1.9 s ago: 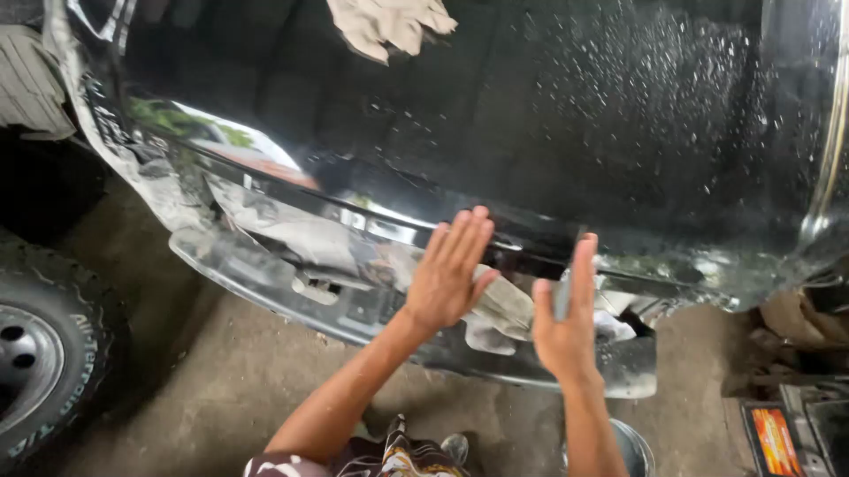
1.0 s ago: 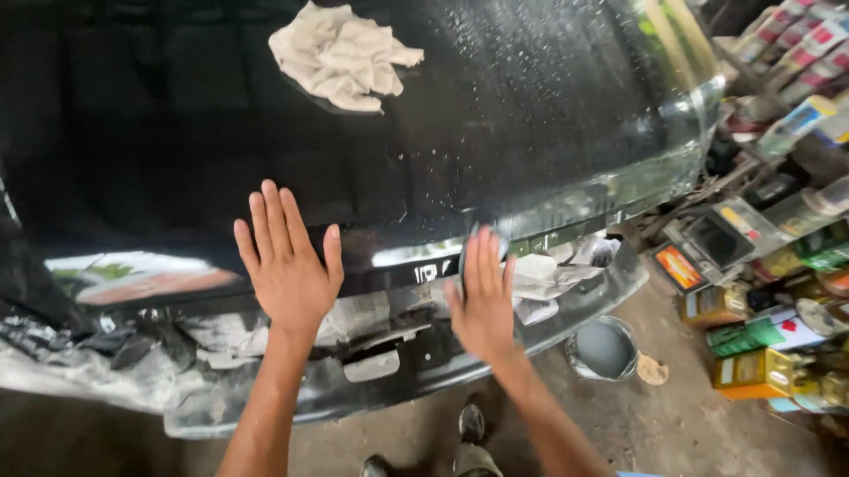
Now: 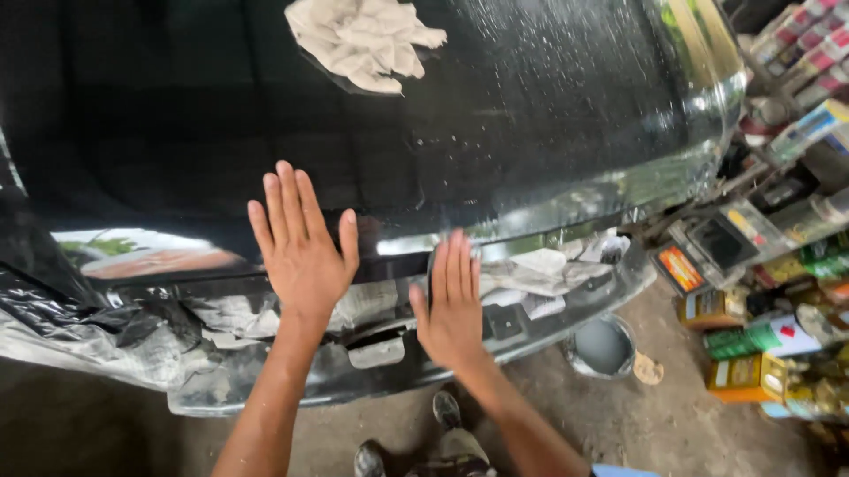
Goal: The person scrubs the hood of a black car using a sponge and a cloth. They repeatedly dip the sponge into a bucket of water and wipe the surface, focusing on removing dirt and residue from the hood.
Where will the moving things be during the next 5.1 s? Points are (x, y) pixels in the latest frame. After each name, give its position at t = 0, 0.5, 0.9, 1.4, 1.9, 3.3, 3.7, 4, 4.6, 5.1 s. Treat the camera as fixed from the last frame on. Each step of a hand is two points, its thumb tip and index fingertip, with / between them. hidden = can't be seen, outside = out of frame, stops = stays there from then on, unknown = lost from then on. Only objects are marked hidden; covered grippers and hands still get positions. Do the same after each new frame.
gray-blue sanding sponge: (451, 262) (431, 210) (408, 184) (363, 342) (396, 229) (331, 270) (311, 293) (305, 290) (237, 226) (235, 325)
left hand: (348, 214)/(295, 174) (348, 220)/(294, 181) (341, 237)/(299, 200) (374, 355)/(368, 308) (419, 271)/(394, 206) (372, 273)/(315, 232) (345, 292)/(282, 256) (335, 284)/(281, 242) (290, 234)/(233, 193) (275, 305)/(208, 275)
right hand: (416, 288)/(446, 244) (392, 231)/(420, 182) (402, 228)/(404, 186) (431, 318)/(424, 318) (446, 163)/(450, 152) (444, 159)/(453, 142) (445, 159)/(453, 143) (451, 162)/(461, 147) (458, 171)/(466, 157) (449, 167)/(457, 155)

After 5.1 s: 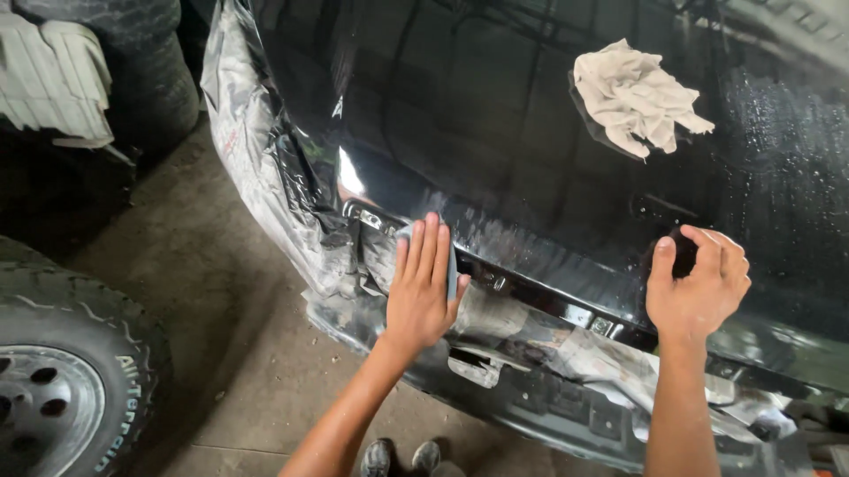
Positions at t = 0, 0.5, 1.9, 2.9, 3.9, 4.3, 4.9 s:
gray-blue sanding sponge: (435, 258) (412, 194) (382, 195) (403, 230) (427, 307) (419, 320) (500, 352)
left hand: (470, 263)/(443, 212) (451, 215)/(421, 167) (402, 200)/(380, 152) (421, 238)/(413, 188) (439, 316)/(445, 267) (407, 315)/(432, 315) (431, 297)/(443, 281)
right hand: (665, 246)/(681, 240) (651, 257)/(666, 249) (542, 243)/(561, 232) (533, 232)/(551, 220) (532, 233)/(552, 224) (408, 328)/(436, 299) (492, 357)/(514, 338)

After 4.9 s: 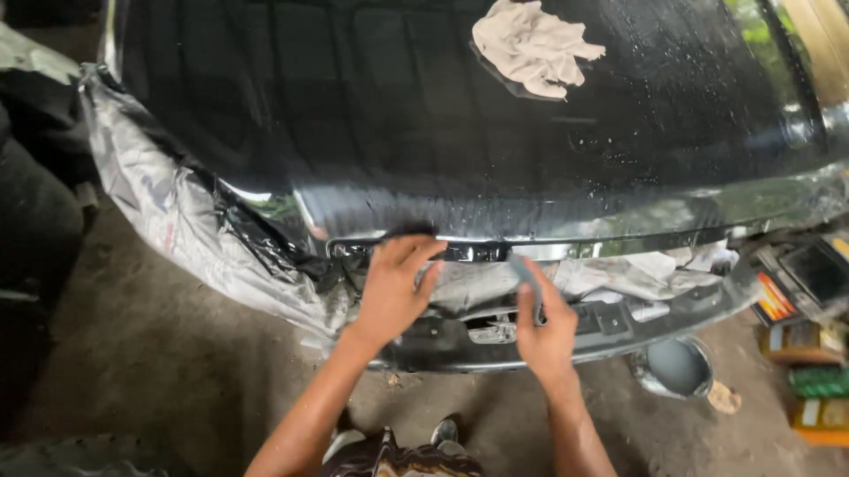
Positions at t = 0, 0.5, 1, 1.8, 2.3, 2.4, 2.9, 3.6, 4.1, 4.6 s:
gray-blue sanding sponge: (525, 276) hidden hidden hidden hidden (527, 249) (545, 260) (569, 275) hidden hidden
left hand: (439, 268)/(441, 246) (430, 229)/(440, 212) (409, 223)/(419, 204) (410, 221)/(420, 210) (393, 272)/(400, 225) (399, 278)/(408, 227) (420, 298)/(420, 243) (449, 279)/(432, 225) (476, 251)/(464, 219) (485, 252)/(478, 221)
right hand: (521, 285)/(529, 257) (495, 283)/(502, 240) (461, 288)/(472, 237) (397, 315)/(388, 278) (491, 290)/(493, 244) (518, 278)/(530, 230) (501, 315)/(507, 279) (566, 296)/(581, 255) (548, 269)/(556, 221) (506, 297)/(502, 256)

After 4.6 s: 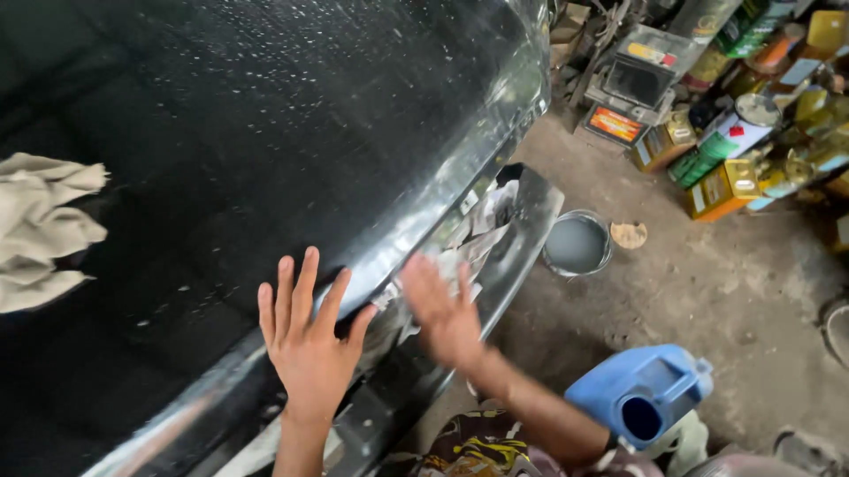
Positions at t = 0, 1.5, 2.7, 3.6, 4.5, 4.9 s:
beige cloth: (42, 229) (42, 229) (42, 229) outside outside outside
left hand: (370, 305)/(346, 276) outside (61, 363)/outside outside outside outside
right hand: (431, 305)/(408, 268) outside/(314, 472) outside outside outside outside

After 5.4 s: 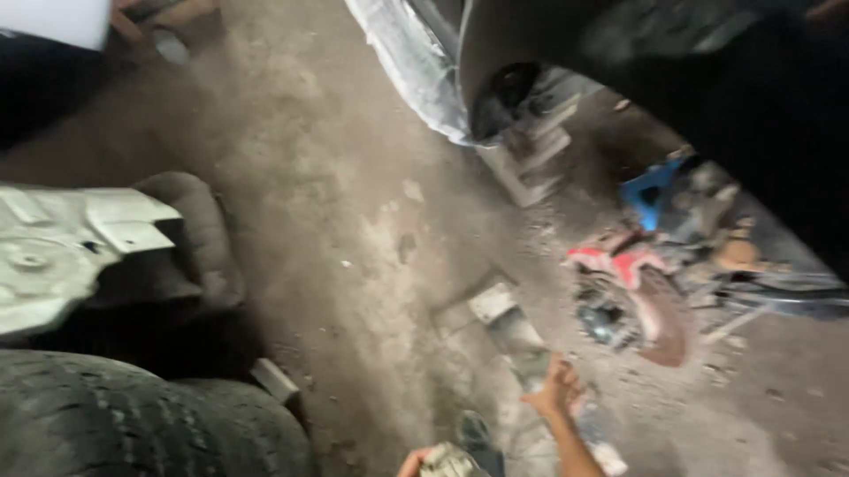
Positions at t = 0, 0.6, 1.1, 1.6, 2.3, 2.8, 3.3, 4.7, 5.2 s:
gray-blue sanding sponge: (494, 440) (518, 345) outside (672, 454) (837, 357) outside outside hidden hidden
beige cloth: (448, 464) (552, 362) outside (628, 459) (779, 344) (824, 234) outside outside outside
small bench with metal legs: (537, 371) (435, 355) (706, 419) outside outside outside outside outside outside
left hand: (450, 472)/(445, 454) (545, 365)/(544, 377) outside (606, 447)/(601, 426) (777, 326)/(769, 312) (822, 221)/(806, 214) outside outside outside
right hand: (520, 397)/(559, 354) (447, 347)/(416, 391) (761, 460)/(664, 398) outside/(821, 382) outside outside outside outside outside

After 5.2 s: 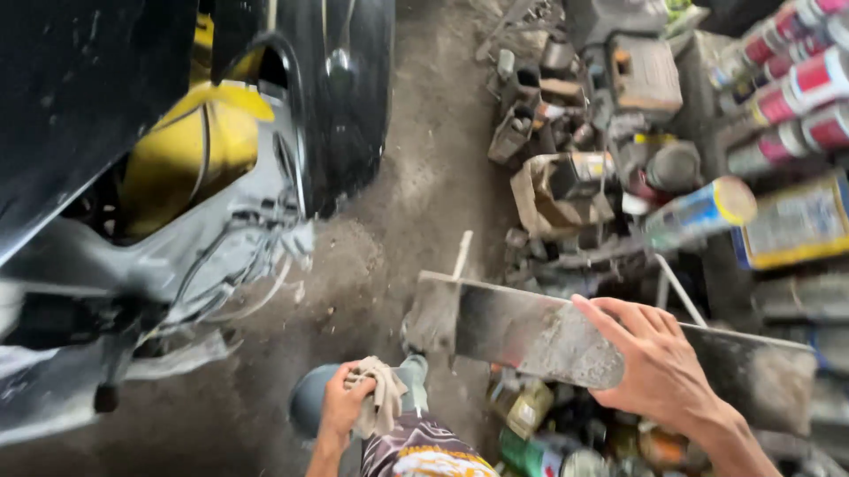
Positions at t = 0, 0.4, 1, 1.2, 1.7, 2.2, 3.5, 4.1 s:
gray-blue sanding sponge: hidden (421, 353) (452, 371) (455, 380) (463, 405) hidden (379, 442) (363, 450)
beige cloth: (377, 394) (399, 368) (433, 391) (443, 377) (459, 431) (432, 449) (366, 454) outside
small bench with metal legs: (610, 350) (554, 238) (459, 256) (442, 259) (436, 284) (455, 270) stops
left hand: (374, 386)/(371, 371) (391, 351)/(379, 345) (431, 393)/(415, 389) (444, 379)/(429, 380) (449, 431)/(437, 429) outside/(405, 462) (369, 456)/(368, 454) outside
right hand: (593, 392)/(577, 295) (570, 253)/(524, 207) (470, 258)/(433, 255) (450, 263)/(422, 265) (434, 340)/(418, 333) (434, 434)/(425, 429) (381, 437)/(369, 431) (365, 448)/(351, 445)

